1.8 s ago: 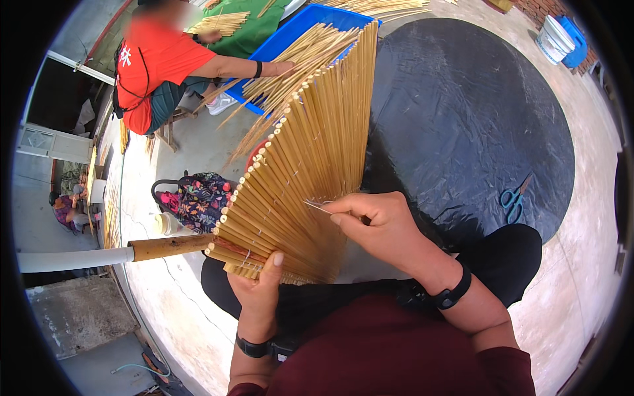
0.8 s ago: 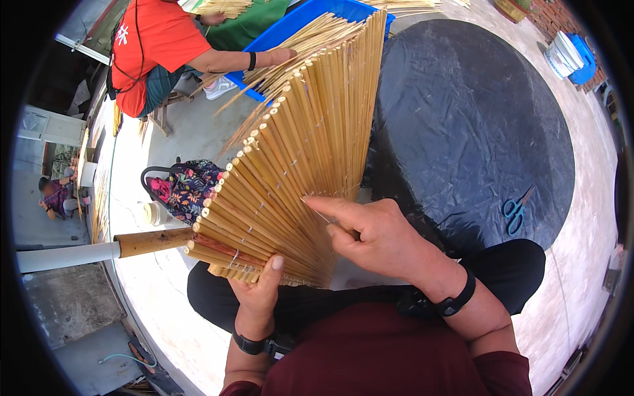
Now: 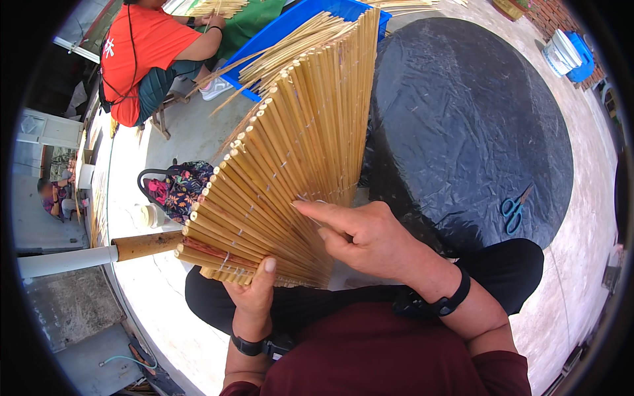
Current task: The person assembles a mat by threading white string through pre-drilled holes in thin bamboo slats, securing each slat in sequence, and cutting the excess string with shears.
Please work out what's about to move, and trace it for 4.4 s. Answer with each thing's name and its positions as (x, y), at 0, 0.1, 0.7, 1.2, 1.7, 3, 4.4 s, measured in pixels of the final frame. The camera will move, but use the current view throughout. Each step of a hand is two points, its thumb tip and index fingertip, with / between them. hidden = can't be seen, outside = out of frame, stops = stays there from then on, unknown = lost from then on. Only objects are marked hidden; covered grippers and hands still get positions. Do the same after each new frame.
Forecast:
bamboo slat mat: (292, 173) (293, 172) (375, 195) (371, 197) (373, 191) (376, 192) (385, 178)
left hand: (270, 262)/(234, 228) (270, 262)/(234, 227) (362, 308)/(353, 237) (373, 327)/(387, 249) (379, 320)/(393, 249) (389, 319)/(405, 250) (387, 311)/(403, 242)
right hand: (328, 231)/(303, 204) (327, 231)/(303, 204) (415, 243)/(403, 227) (449, 226)/(436, 219) (448, 219)/(434, 214) (452, 217)/(438, 212) (455, 217)/(437, 212)

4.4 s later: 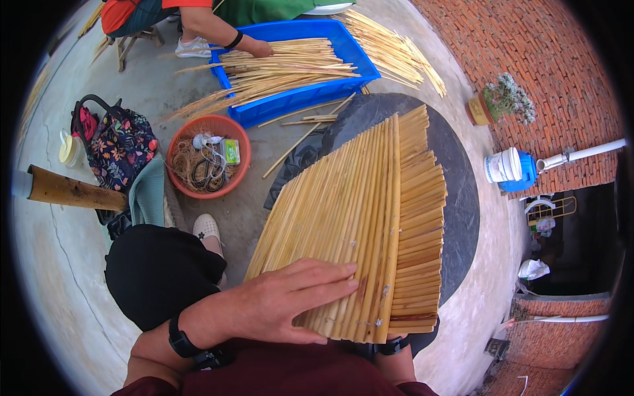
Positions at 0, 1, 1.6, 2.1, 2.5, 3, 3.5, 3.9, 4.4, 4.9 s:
bamboo slat mat: (352, 228) (352, 226) (345, 226) (368, 220) (365, 227) (365, 221) (365, 224) (357, 226) stops
left hand: (323, 339)/(358, 284) (326, 336)/(362, 278) (317, 335)/(355, 279) (307, 322)/(344, 267) (319, 332)/(355, 280) (308, 330)/(328, 271) (306, 328)/(340, 275) (324, 336)/(361, 282) stops
right hand: (381, 272)/(365, 264) (383, 262)/(366, 254) (382, 257)/(363, 250) (368, 248)/(355, 247) (373, 262)/(363, 249) (388, 239)/(337, 260) (362, 266)/(359, 250) (376, 268)/(369, 253) (387, 266)/(377, 252) (390, 263)/(378, 249)

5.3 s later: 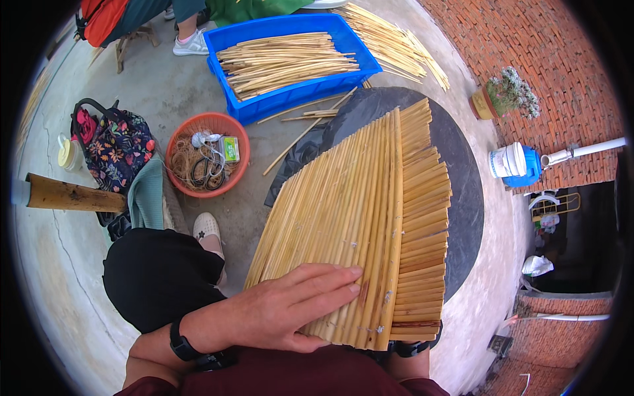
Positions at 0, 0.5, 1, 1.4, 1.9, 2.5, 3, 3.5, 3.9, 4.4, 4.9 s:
bamboo slat mat: (355, 228) (356, 228) (353, 228) (349, 231) (357, 230) (354, 211) (428, 230) (379, 198) (366, 181) (363, 174) (361, 172)
needle with white string: hidden hidden hidden hidden hidden hidden (423, 248) (358, 230) (339, 225) (326, 221) (355, 212)
left hand: (320, 339)/(358, 288) (320, 338)/(359, 288) (323, 338)/(360, 287) (327, 339)/(365, 286) (333, 336)/(369, 283) (318, 315)/(330, 249) (325, 335)/(363, 324) (311, 212)/(317, 194) (286, 198)/(292, 201) (304, 216)/(301, 214) (306, 215)/(302, 214)

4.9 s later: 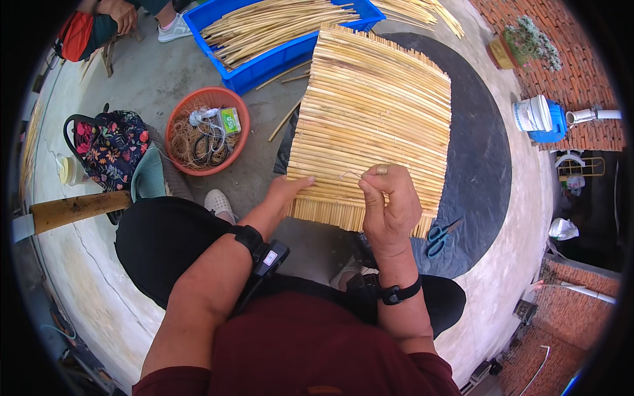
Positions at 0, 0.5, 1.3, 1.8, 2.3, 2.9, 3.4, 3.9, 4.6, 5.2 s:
bamboo slat mat: (371, 127) (374, 129) (374, 125) (373, 125) (373, 125) (374, 125) (375, 124) (375, 124) (383, 134) (509, 161)
needle with white string: (357, 175) (578, 270) (338, 180) (346, 182) (376, 178) (344, 183) (340, 179) (336, 177) hidden hidden
left hand: (314, 179)/(312, 178) (318, 177)/(316, 171) (315, 174)/(306, 160) (316, 181)/(303, 164) (315, 181)/(309, 165) (317, 183)/(313, 168) unknown
right hand: (361, 180)/(371, 183) (573, 284)/(566, 277) (338, 186)/(343, 187) (346, 180)/(351, 182) (382, 174)/(383, 181) (347, 190)/(348, 194) (342, 188)/(344, 189) (339, 189)/(340, 188) (361, 227)/(378, 178) (528, 264)/(533, 244)

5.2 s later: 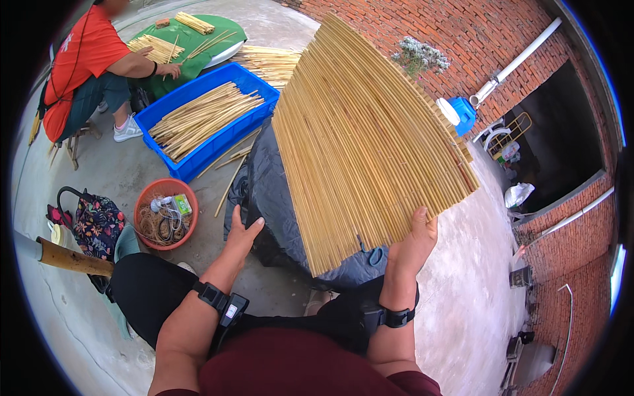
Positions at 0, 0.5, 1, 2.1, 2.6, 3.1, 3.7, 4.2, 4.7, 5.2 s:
bamboo slat mat: (362, 148) (323, 168) (288, 183) (266, 224) (263, 255) (239, 219) (217, 108) (272, 189) (278, 187) (307, 199)
left hand: (267, 218)/(249, 206) (231, 209)/(207, 198) (229, 221)/(209, 206) (240, 209)/(216, 165) (249, 223)/(238, 160) (170, 203)/(179, 172) (102, 195)/(113, 167) (206, 219)/(206, 210) (216, 220)/(216, 213) (226, 237)/(212, 241)
right hand: (419, 202)/(418, 190) (411, 234)/(406, 218) (379, 226)/(373, 211) (355, 218)/(352, 206) (315, 220)/(313, 209) (383, 199)/(400, 167) (340, 279)/(338, 256) outside (455, 314)/(328, 380) (446, 289)/(340, 317)

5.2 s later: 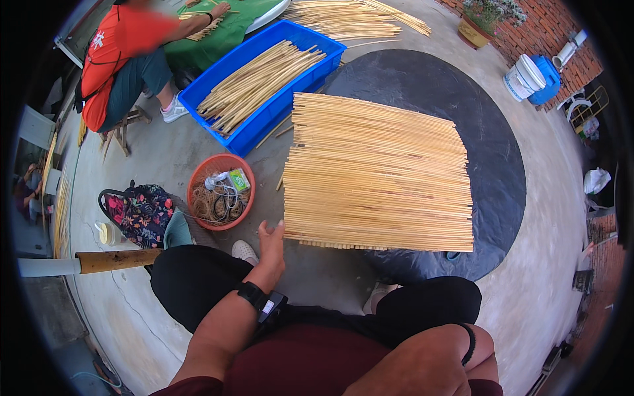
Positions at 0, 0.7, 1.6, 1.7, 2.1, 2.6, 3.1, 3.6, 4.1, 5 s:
bamboo slat mat: (376, 173) (373, 175) (400, 146) (415, 132) (485, 92) (350, 214) (358, 207) stops
teal-handled scissors: (453, 254) (453, 254) (453, 254) (453, 254) (453, 254) (453, 254) (463, 231) (423, 242) (412, 241) (414, 230)
left hand: (280, 222)/(267, 224) (290, 218)/(289, 215) (261, 172)/(289, 164) (269, 181)/(295, 174) (293, 220)/(282, 191) (345, 236)/(346, 212) (391, 209)/(393, 195) (381, 188)/(381, 186) (384, 201)/(383, 201) (363, 199)/(374, 188)
right hand: outside (492, 371)/outside (392, 207)/(376, 176) (435, 201)/(434, 165) (523, 202)/(529, 178) (418, 233)/(427, 226) (447, 238)/(464, 236) (405, 254)/(394, 249) (391, 249)/(381, 249) (397, 253)/(402, 239)

